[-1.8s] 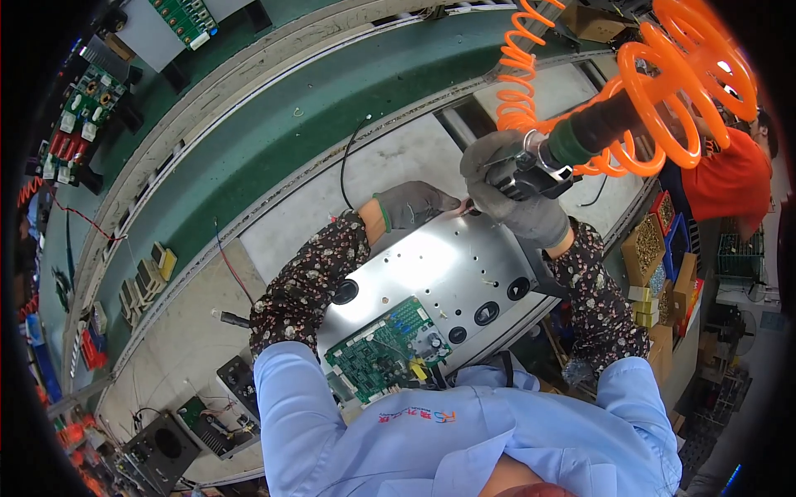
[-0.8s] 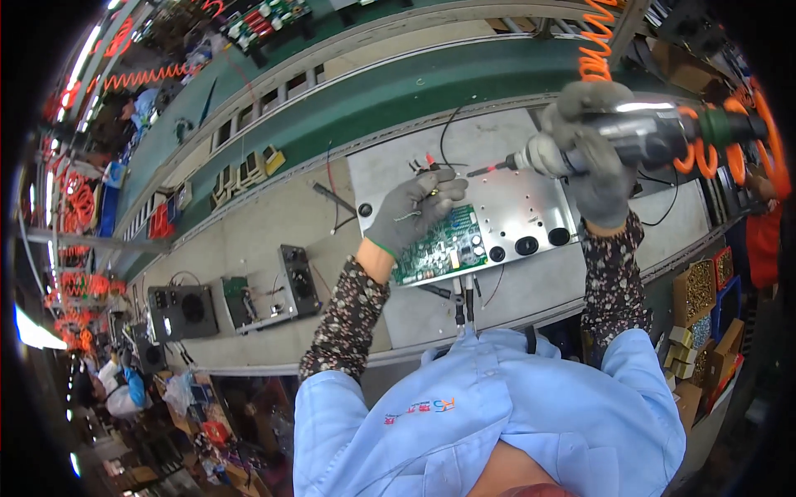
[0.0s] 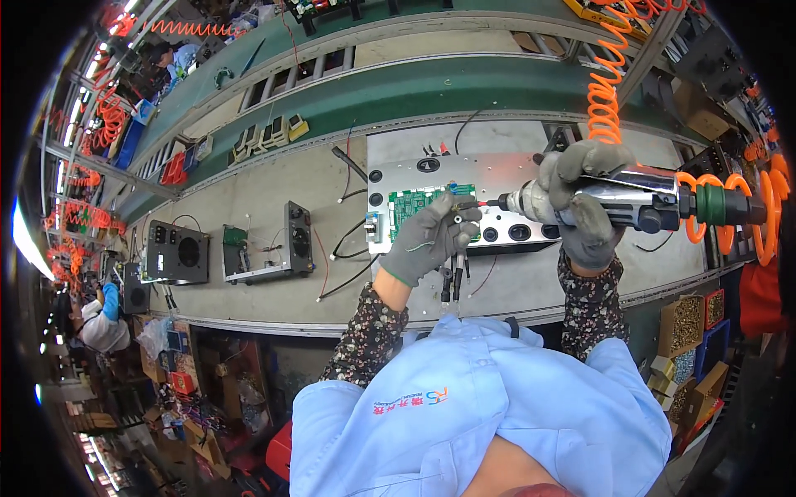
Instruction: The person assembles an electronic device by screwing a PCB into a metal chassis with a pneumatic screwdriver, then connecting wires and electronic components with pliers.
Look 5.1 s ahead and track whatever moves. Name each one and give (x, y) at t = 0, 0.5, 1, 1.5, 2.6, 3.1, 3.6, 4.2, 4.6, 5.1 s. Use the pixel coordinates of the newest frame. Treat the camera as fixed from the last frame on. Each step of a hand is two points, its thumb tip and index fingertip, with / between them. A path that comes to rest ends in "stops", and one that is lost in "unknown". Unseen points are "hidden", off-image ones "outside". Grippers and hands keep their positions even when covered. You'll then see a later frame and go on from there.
pneumatic screwdriver with orange coiled hose: (628, 199) (630, 203) (605, 192) (586, 187) (537, 115) (512, 107) (527, 115) (506, 133) (491, 112) (506, 106)
left hand: (443, 193)/(468, 198) (450, 196)/(470, 205) (449, 190)/(458, 216) (460, 190)/(470, 215) (444, 195)/(454, 192) (469, 154)/(468, 156) (469, 186)/(480, 187) (471, 184)/(478, 187) (462, 174)/(469, 176) (481, 168)/(485, 175)
right hand: (571, 202)/(590, 154) (583, 206)/(604, 158) (562, 220)/(575, 177) (537, 225)/(551, 198) (498, 120)/(500, 105) (480, 121)/(481, 109) (488, 120)/(489, 111) (474, 137)/(478, 125) (465, 126)/(469, 110) (474, 119)/(479, 109)

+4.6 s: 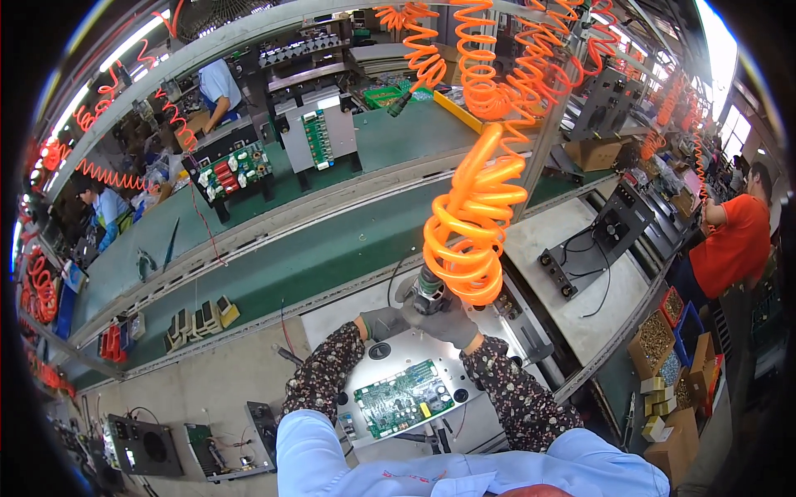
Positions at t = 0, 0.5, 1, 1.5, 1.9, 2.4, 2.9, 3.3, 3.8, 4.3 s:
pneumatic screwdriver with orange coiled hose: (428, 290) (440, 277) (445, 280) (653, 330) (588, 400) (570, 393) hidden hidden hidden hidden
thin red and black wire: (464, 416) (464, 416) (464, 416) (464, 416) (464, 416) (464, 416) (464, 416) (464, 416) (453, 415) (447, 411)
left hand: (403, 328)/(409, 327) (422, 324)/(427, 328) (421, 328)/(425, 329) (350, 352)/(348, 340) (303, 452)/(303, 442) (479, 443)/(471, 434) (450, 426)/(447, 423) (478, 445)/(470, 439) (452, 438)/(434, 429) (449, 399)/(448, 386)
right hand: (407, 311)/(406, 294) (413, 300)/(415, 288) (415, 299)/(418, 286) (576, 359)/(582, 337) (577, 402)/(584, 397) (557, 396)/(566, 387) (543, 417)/(539, 412) (489, 440)/(472, 436) (462, 401)/(450, 398) (450, 396)/(444, 397)

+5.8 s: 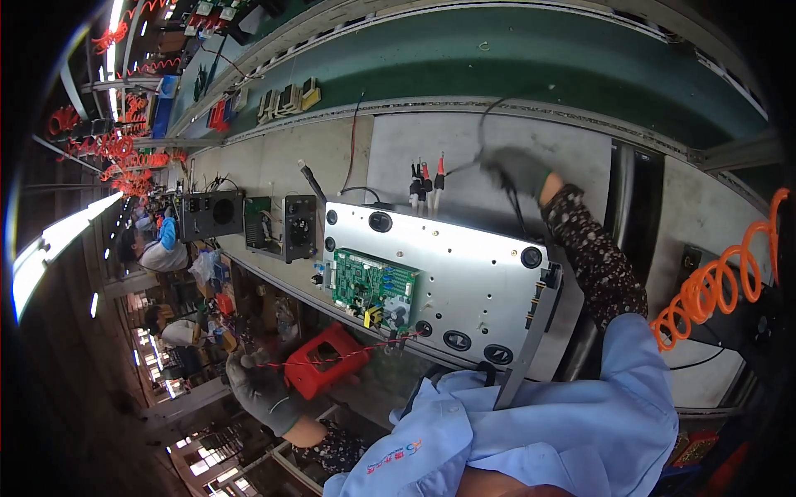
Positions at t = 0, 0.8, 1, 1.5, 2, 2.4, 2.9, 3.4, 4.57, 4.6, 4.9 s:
thin red and black wire: (342, 357) (343, 357) (350, 350) (403, 332) stops
black cable with white connector: (485, 130) (608, 225) (562, 214) (573, 240) (569, 241) (528, 265) (499, 277) (462, 319) (407, 281) (405, 283) (438, 249)
second black cable with white connector: hidden hidden (578, 249) hidden hidden hidden (564, 231) (595, 192) (543, 238) stops
left hand: (232, 368)/(235, 353) (230, 368)/(231, 351) (231, 354)/(233, 333) (264, 325)/(258, 306) (527, 294)/(530, 260) (524, 272)/(527, 260) (472, 299)/(468, 289) (373, 400)/(344, 401) (218, 324)/(217, 318) (222, 322)/(221, 315) (319, 278)/(307, 263)
right hand: (488, 158)/(483, 164) (594, 161)/(575, 154) (573, 204)/(556, 206) (550, 231)/(534, 237) (538, 246)/(527, 249) (545, 250)/(530, 256) (553, 210)/(546, 207) (653, 83)/(639, 73) (543, 232)/(535, 233) (543, 237)/(536, 238) (539, 252)/(541, 252)

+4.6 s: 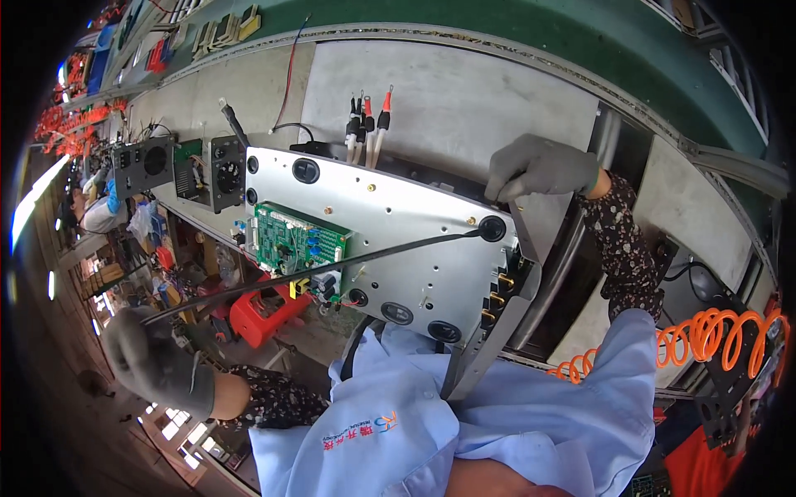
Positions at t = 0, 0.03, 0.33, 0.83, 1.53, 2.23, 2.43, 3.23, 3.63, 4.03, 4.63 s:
black cable with white connector: (323, 267) (324, 264) (372, 209) hidden hidden hidden hidden hidden hidden hidden hidden
second black cable with white connector: (507, 201) (509, 203) (506, 204) (498, 232) (396, 347) hidden hidden hidden hidden hidden hidden
left hand: (124, 331)/(124, 321) (131, 323)/(130, 313) (228, 251)/(215, 233) (476, 254)/(486, 222) (413, 330)/(417, 293) (234, 205)/(245, 195) (251, 215)/(262, 211) (226, 336)/(245, 324) (376, 470)/(386, 465) outside (479, 496)/outside
right hand: (508, 194)/(498, 193) (508, 200)/(499, 199) (500, 215)/(501, 213) (503, 220)/(491, 208) (498, 279)/(485, 236) (403, 298)/(447, 275) (379, 351)/(410, 340) (411, 459)/(426, 460) (418, 488)/(419, 484) outside/(436, 494) outside

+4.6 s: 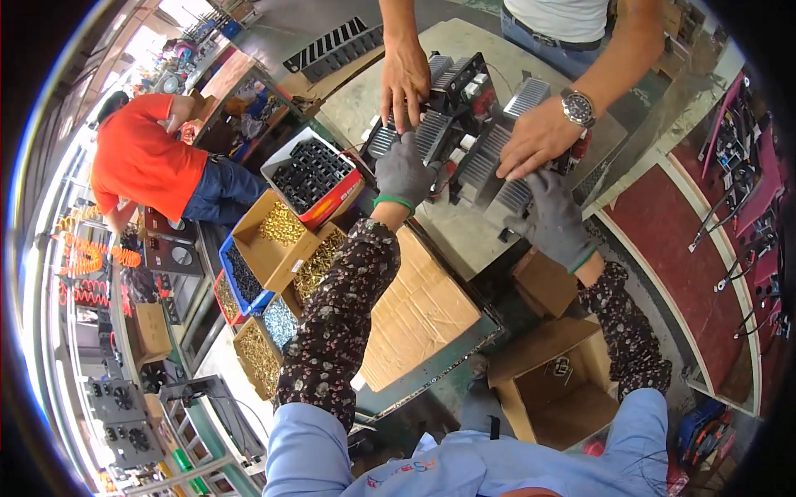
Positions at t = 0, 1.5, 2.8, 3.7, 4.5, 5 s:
heatsink module with circuit board: (429, 118) (225, 247) outside outside outside outside
heatsink module with circuit board: (516, 155) (412, 222) outside outside outside outside
left hand: (440, 163)/(405, 139) (224, 233)/(225, 228) unknown
right hand: (510, 217)/(525, 169) (495, 182)/(460, 172) outside outside outside outside

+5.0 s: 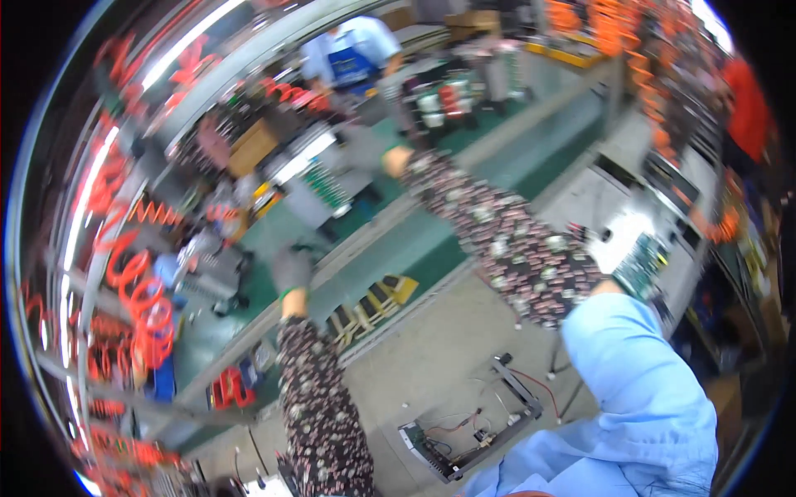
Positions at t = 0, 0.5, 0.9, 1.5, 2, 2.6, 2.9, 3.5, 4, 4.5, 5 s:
heatsink module with red capacitors: hidden hidden hidden hidden hidden hidden hidden hidden hidden (703, 344) (660, 370)
left hand: (302, 251)/(294, 246) (461, 293)/(438, 262) (754, 289)/(753, 270) unknown
right hand: (330, 166)/(339, 128) (680, 323)/(672, 285) unknown

